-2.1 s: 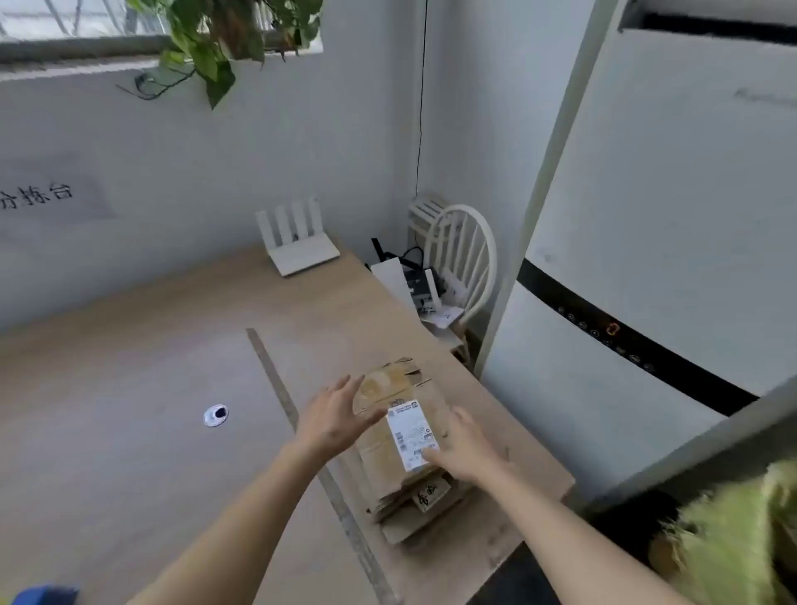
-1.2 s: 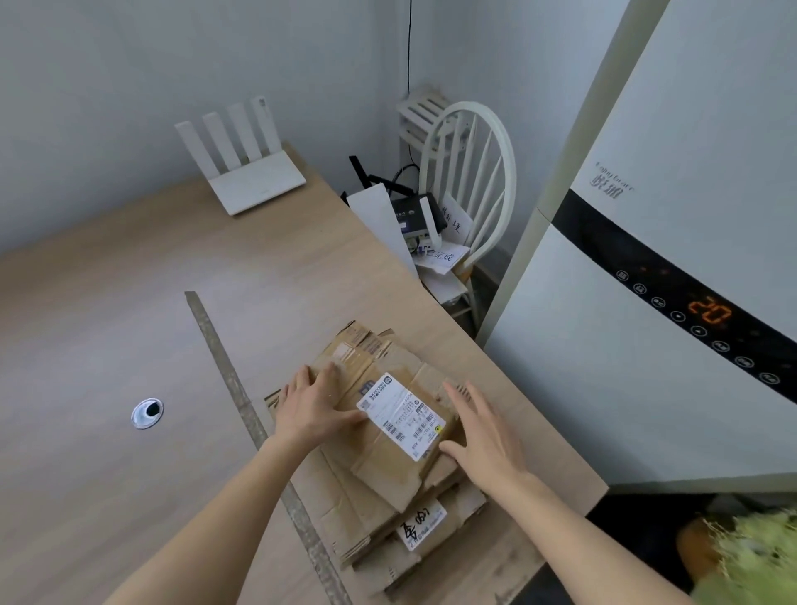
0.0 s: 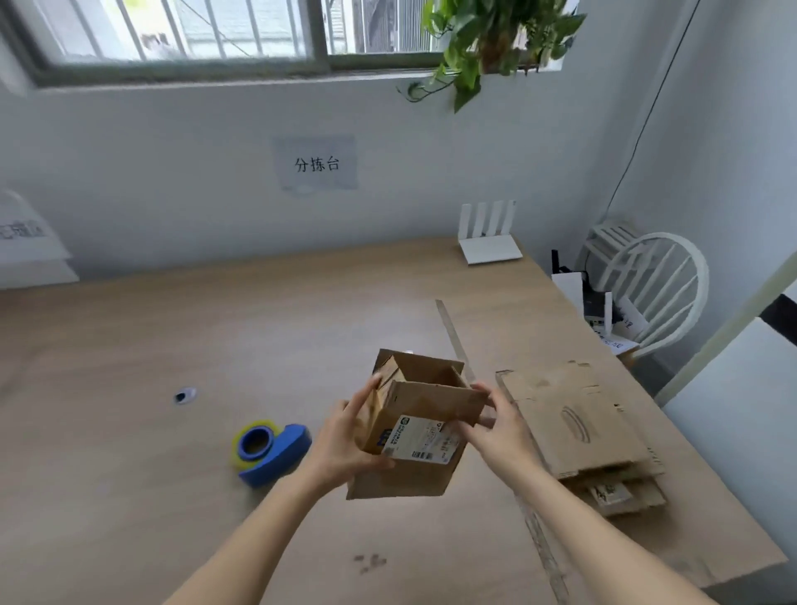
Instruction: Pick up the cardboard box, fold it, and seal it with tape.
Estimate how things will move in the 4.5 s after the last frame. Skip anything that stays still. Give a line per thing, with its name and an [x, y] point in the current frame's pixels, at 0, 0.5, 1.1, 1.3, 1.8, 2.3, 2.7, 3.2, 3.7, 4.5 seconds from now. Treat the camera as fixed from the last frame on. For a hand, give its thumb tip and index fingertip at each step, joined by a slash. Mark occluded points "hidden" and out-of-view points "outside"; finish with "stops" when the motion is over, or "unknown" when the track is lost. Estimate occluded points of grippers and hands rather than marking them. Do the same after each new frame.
small cardboard box with white label: [413, 427] [340, 488] [318, 494] [312, 493] [312, 491] [302, 484] [300, 465] [298, 464] [303, 478] [344, 473]
blue tape dispenser with yellow roll: [270, 452] [270, 452] [270, 452] [270, 452] [270, 452] [270, 452] [274, 451] [278, 448] [291, 482] [306, 487]
left hand: [396, 459]/[378, 374] [329, 524]/[318, 451] [309, 494]/[300, 479] [313, 504]/[275, 457] [312, 501]/[302, 489] [299, 472]/[289, 468] [290, 450]/[267, 422] [271, 449]/[268, 424] [298, 461]/[300, 439] [323, 467]/[321, 445]
right hand: [448, 419]/[465, 383] [393, 482]/[392, 478] [361, 491]/[371, 477] [359, 504]/[375, 431] [354, 496]/[363, 479] [352, 488]/[346, 462] [350, 489]/[345, 463] [355, 498]/[349, 469] [346, 473]/[337, 457] [350, 466]/[343, 471]

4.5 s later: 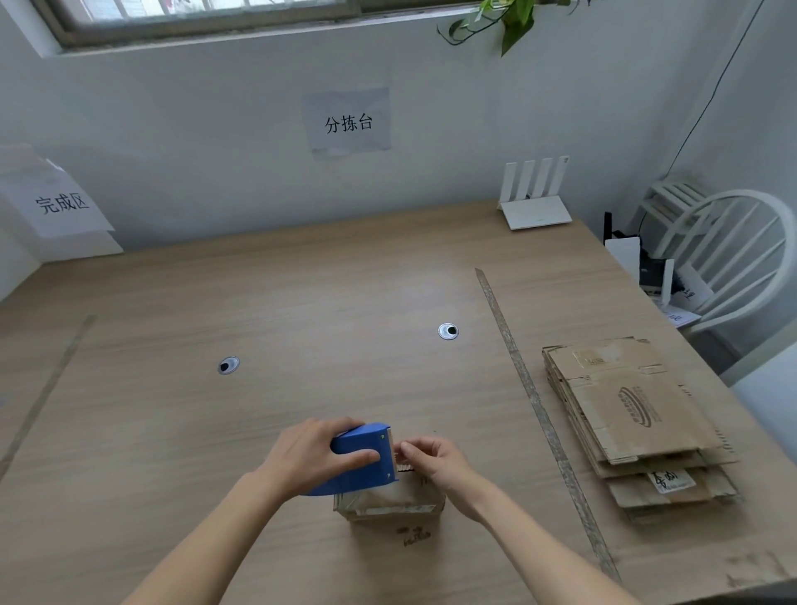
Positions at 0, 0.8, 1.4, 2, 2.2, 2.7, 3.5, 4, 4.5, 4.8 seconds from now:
small cardboard box with white label: [394, 493] [394, 493] [394, 493] [394, 493] [394, 493] [394, 493] [394, 493] [423, 477] [397, 484] [402, 485]
blue tape dispenser with yellow roll: [351, 459] [353, 463] [347, 480] [366, 473] [369, 474] [372, 478] [377, 480] [373, 481] [320, 488] [292, 501]
left hand: [374, 448]/[369, 423] [377, 454]/[371, 426] [375, 461]/[346, 457] [400, 463]/[367, 456] [405, 463]/[367, 456] [408, 466]/[373, 459] [407, 469]/[380, 454] [405, 471]/[379, 453] [354, 475]/[321, 465] [324, 489]/[289, 481]
right hand: [400, 446]/[392, 449] [396, 445]/[383, 453] [420, 453]/[414, 458] [444, 455]/[437, 461] [447, 460]/[440, 463] [474, 473]/[472, 481] [448, 481]/[456, 481] [423, 516]/[420, 445] [445, 521]/[425, 449] [465, 511]/[445, 441]

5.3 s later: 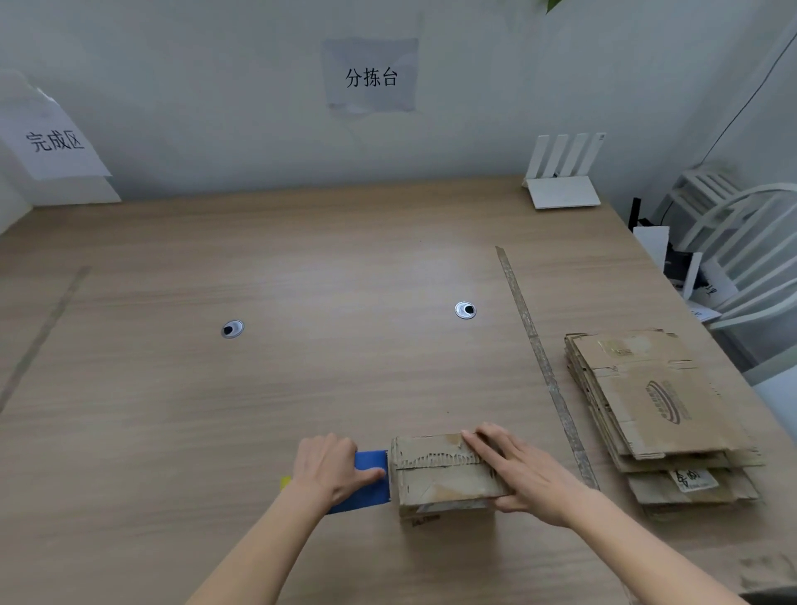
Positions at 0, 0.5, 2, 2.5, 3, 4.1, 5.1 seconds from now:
small cardboard box with white label: [443, 474] [443, 480] [440, 463] [433, 466] [413, 458] stops
blue tape dispenser with yellow roll: [346, 483] [356, 487] [345, 480] [329, 464] [319, 471] [344, 509] [349, 486]
left hand: [380, 466]/[339, 468] [391, 474]/[351, 480] [365, 465]/[341, 457] [352, 448]/[335, 428] [350, 448]/[331, 423] [377, 472]/[365, 435] [377, 468]/[351, 453]
right hand: [487, 500]/[467, 425] [485, 511]/[456, 450] [412, 477]/[428, 425] [429, 482]/[453, 431] [402, 503]/[412, 440] [405, 463]/[405, 466] [449, 486]/[449, 491]

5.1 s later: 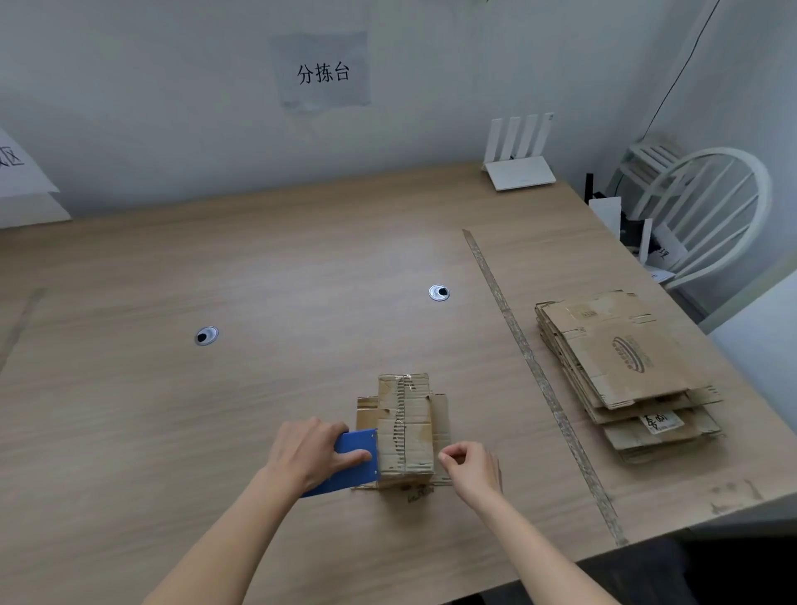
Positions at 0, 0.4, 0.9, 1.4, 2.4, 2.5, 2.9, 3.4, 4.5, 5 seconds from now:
small cardboard box with white label: [405, 432] [399, 423] [387, 426] [384, 419] [413, 410] [402, 413] [396, 417] [392, 420] [402, 419] [402, 419]
blue tape dispenser with yellow roll: [339, 462] [341, 462] [313, 472] [310, 462] [269, 488] [269, 488] [269, 488] [283, 485] [293, 479] [314, 466]
left hand: [366, 447]/[339, 437] [371, 449]/[344, 437] [347, 457]/[313, 456] [337, 451]/[318, 433] [398, 454]/[392, 412] [397, 459]/[394, 418] [356, 452]/[337, 414] [316, 479]/[298, 450] [339, 460]/[324, 437] [353, 453]/[327, 448]
right hand: [438, 456]/[439, 461] [398, 447]/[434, 412] [395, 451]/[424, 406] [372, 450]/[415, 397] [411, 438]/[421, 400] [411, 442]/[412, 402] [411, 427]/[412, 390] [407, 427]/[405, 389] [461, 432]/[461, 432] [454, 432]/[456, 435]

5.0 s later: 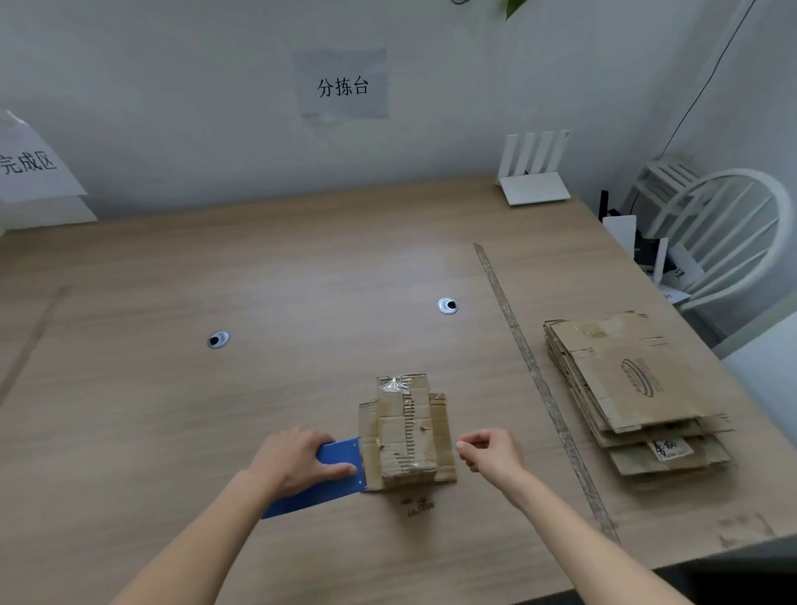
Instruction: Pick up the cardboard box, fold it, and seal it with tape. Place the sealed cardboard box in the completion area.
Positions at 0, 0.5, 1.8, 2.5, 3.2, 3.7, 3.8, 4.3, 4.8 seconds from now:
small cardboard box with white label: [406, 432] [403, 430] [400, 429] [396, 432] [409, 395] [376, 232] [353, 225] [113, 292] outside
blue tape dispenser with yellow roll: [316, 478] [339, 472] [334, 469] [305, 478] [295, 485] stops
left hand: [355, 465]/[330, 458] [370, 461]/[340, 457] [358, 460]/[333, 447] [342, 474]/[321, 442] [391, 366]/[382, 373] [377, 249]/[330, 239] [376, 246]/[313, 227] [91, 300]/outside outside
right hand: [457, 449]/[459, 452] [433, 459]/[447, 441] [386, 470]/[426, 401] [401, 445]/[424, 397] [409, 362]/[430, 344] [395, 245]/[415, 191] [389, 245]/[407, 175] [117, 308]/[158, 211] outside

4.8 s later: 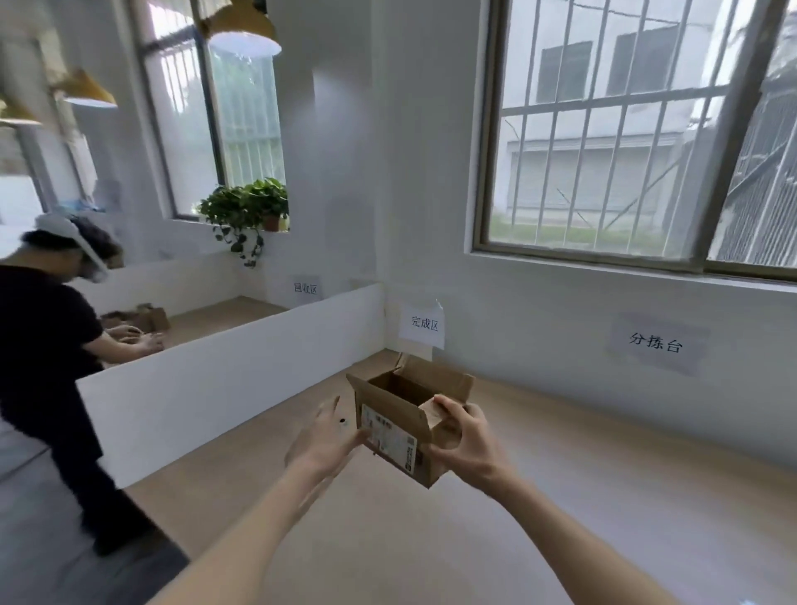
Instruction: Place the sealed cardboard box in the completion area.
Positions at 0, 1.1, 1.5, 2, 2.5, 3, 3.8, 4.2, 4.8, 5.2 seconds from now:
small cardboard box with white label: [408, 419] [321, 325] [340, 332] [349, 358] [357, 356] [356, 359] [356, 359] hidden hidden hidden
left hand: [373, 423]/[335, 394] [287, 335]/[282, 319] [310, 335]/[311, 324] [319, 364]/[322, 356] [330, 377]/[333, 368] [346, 346]/[348, 336] [364, 313]/[380, 289] [454, 368]/[489, 323] outside outside
right hand: [424, 448]/[436, 397] [323, 342]/[334, 318] [342, 346]/[353, 328] [352, 370]/[361, 356] [364, 371]/[370, 354] [364, 353]/[375, 339] [373, 319]/[403, 299] [480, 405]/[552, 382] unknown

